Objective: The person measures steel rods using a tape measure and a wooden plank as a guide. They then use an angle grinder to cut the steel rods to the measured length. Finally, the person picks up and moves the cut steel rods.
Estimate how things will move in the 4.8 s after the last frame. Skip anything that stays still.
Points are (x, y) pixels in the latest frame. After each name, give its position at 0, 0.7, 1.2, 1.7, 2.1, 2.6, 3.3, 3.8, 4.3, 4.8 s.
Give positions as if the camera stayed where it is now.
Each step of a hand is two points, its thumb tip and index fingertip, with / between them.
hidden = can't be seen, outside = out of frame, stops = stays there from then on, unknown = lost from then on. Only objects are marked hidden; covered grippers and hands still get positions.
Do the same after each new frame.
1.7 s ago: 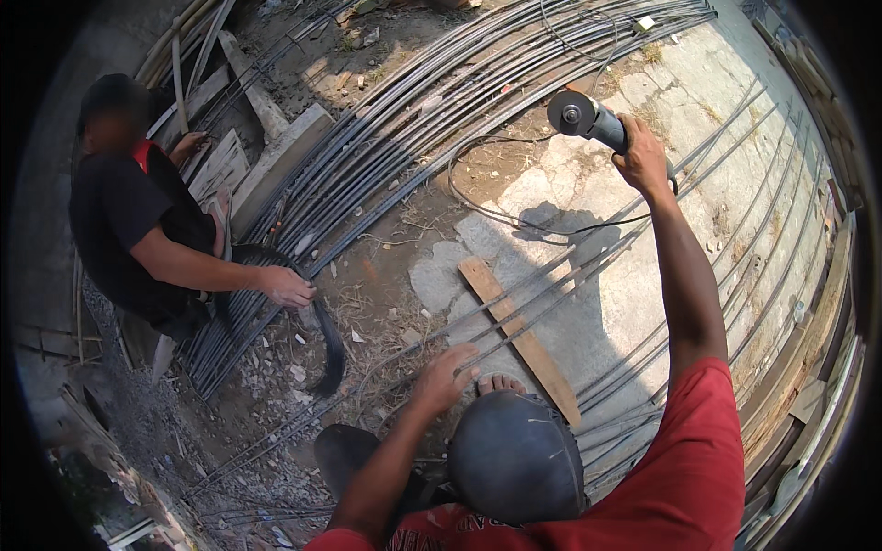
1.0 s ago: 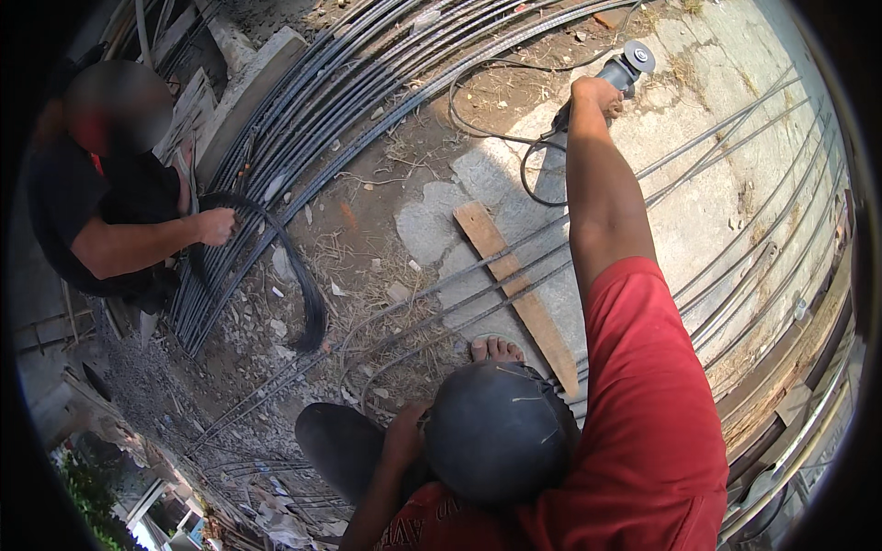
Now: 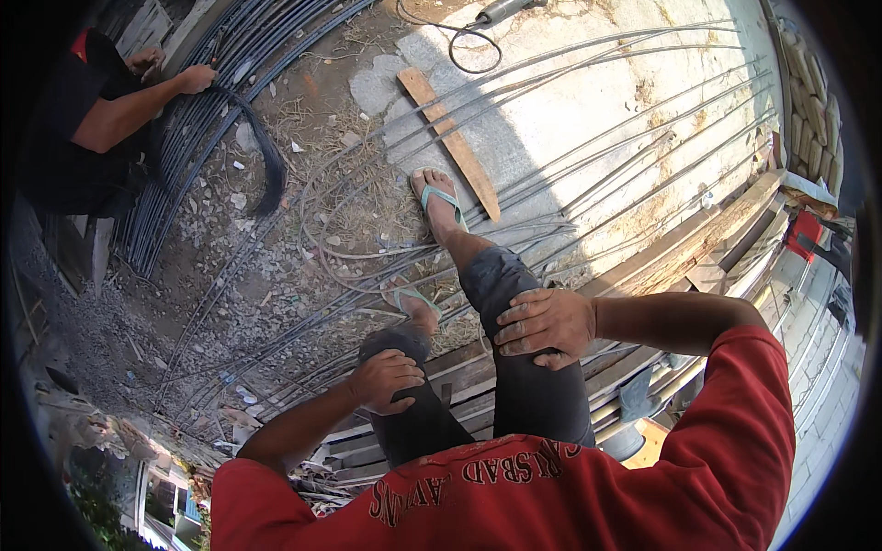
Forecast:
bent steel rod: hidden hidden (448, 296) (459, 301) (432, 266) (328, 180) (290, 256) (648, 253) (495, 424) (724, 491)
left hand: (411, 400)/(420, 383) (443, 424)/(433, 402) (452, 413)/(441, 402) (454, 410)/(442, 399) (353, 342)/(316, 333) (298, 270)/(299, 267) (306, 323)/(328, 330) (628, 322)/(612, 331) (463, 545)/(433, 536) (631, 534)/(638, 500)
right hand: (537, 360)/(506, 350) (539, 312)/(543, 300) (486, 255)/(486, 252) (489, 297)/(492, 287) (456, 266)/(460, 250) (370, 149)/(377, 127) (374, 79)/(366, 67) (550, 54)/(542, 49) (566, 432)/(542, 398) (692, 518)/(692, 509)

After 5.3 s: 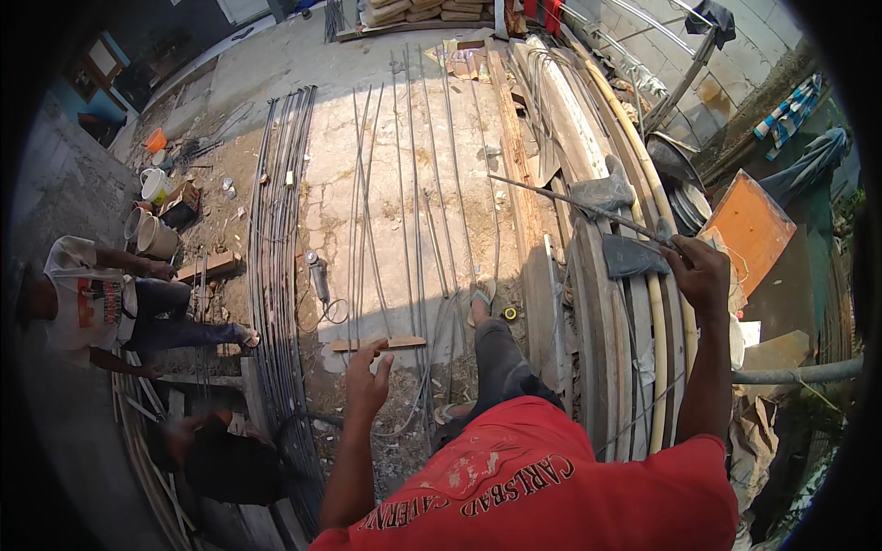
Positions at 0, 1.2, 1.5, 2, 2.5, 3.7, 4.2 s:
bent steel rod: (620, 220) (470, 44) (527, 50) (545, 96) (545, 96) hidden hidden
flip-flop with teal strap: (480, 303) (480, 303) (480, 303) (480, 303) (480, 303) (360, 373) (392, 342)
left hand: (391, 356)/(384, 342) outside/(464, 14) (528, 17)/(533, 30) (423, 252)/(414, 256) (435, 296)/(437, 302) (359, 375)/(365, 373) (383, 384)/(382, 372)
right hand: (659, 251)/(667, 239) (527, 172)/(526, 183) (558, 176)/(558, 189) (570, 118)/(573, 120) (540, 177)/(546, 176) (472, 321)/(480, 295) (333, 368)/(334, 350)

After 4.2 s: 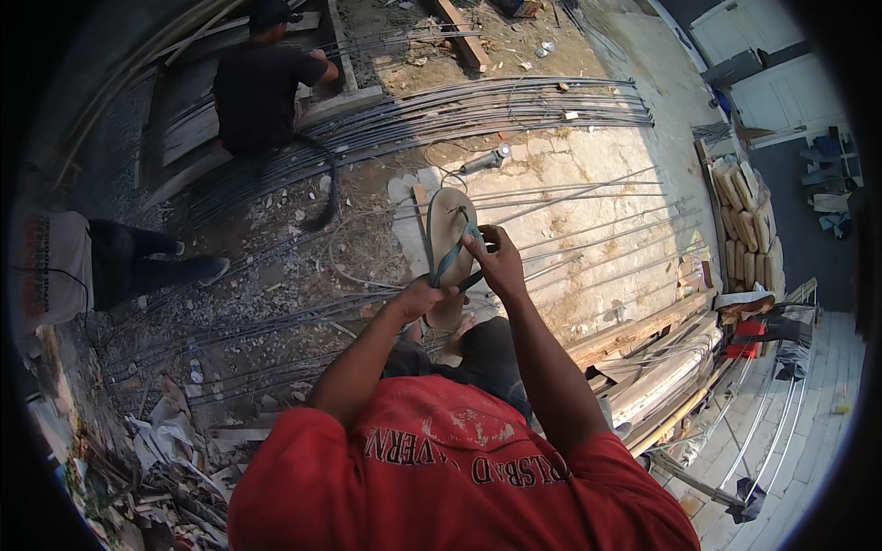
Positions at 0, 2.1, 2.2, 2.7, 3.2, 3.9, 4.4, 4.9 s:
bent steel rod: hidden hidden hidden hidden hidden hidden (428, 304) (435, 239)
flip-flop with teal strap: (448, 255) (443, 313) (440, 317) (483, 316) stops
left hand: (456, 290)/(463, 283) (466, 296)/(464, 299) (469, 286)/(467, 292) (573, 256)/(584, 203) (634, 355)/(684, 295) (440, 312)/(438, 310) (435, 334)/(433, 335) (380, 276)/(361, 258)
right hand: (472, 238)/(483, 230) (475, 325)/(494, 305) (495, 319)/(514, 305) (493, 381)/(506, 380) (509, 395)/(511, 395) (493, 341)/(495, 339) (463, 300)/(462, 298) (467, 241)/(477, 239)

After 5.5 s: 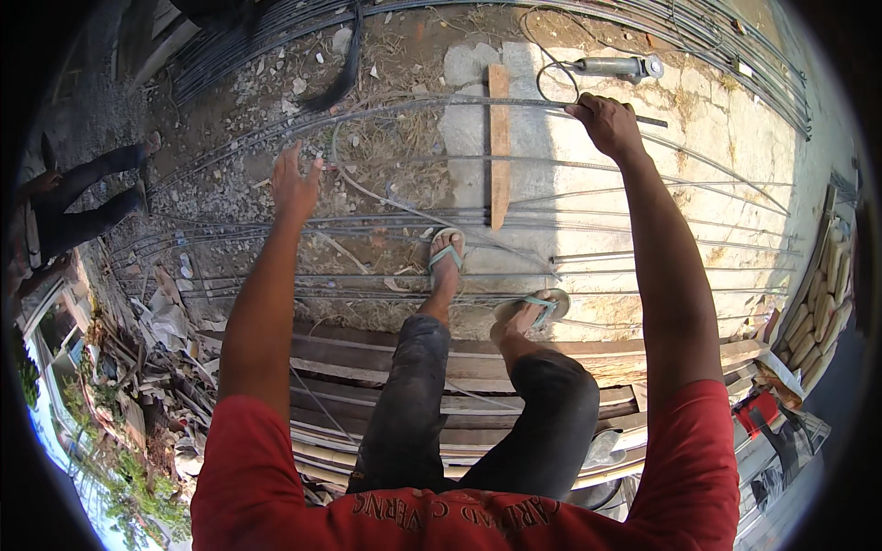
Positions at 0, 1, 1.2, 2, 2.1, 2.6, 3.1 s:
bent steel rod: (462, 101) (524, 194) (507, 212) (564, 155) (638, 172) (694, 379) (669, 303)
left hand: (319, 160)/(296, 141) (485, 342)/(471, 363) (423, 305)/(402, 319) unknown
right hand: (568, 109)/(585, 114) (558, 66)/(560, 49) (622, 132)/(633, 121) (667, 403)/(667, 412) (662, 402)/(659, 409) (699, 382)/(698, 391) (714, 381)/(715, 387)

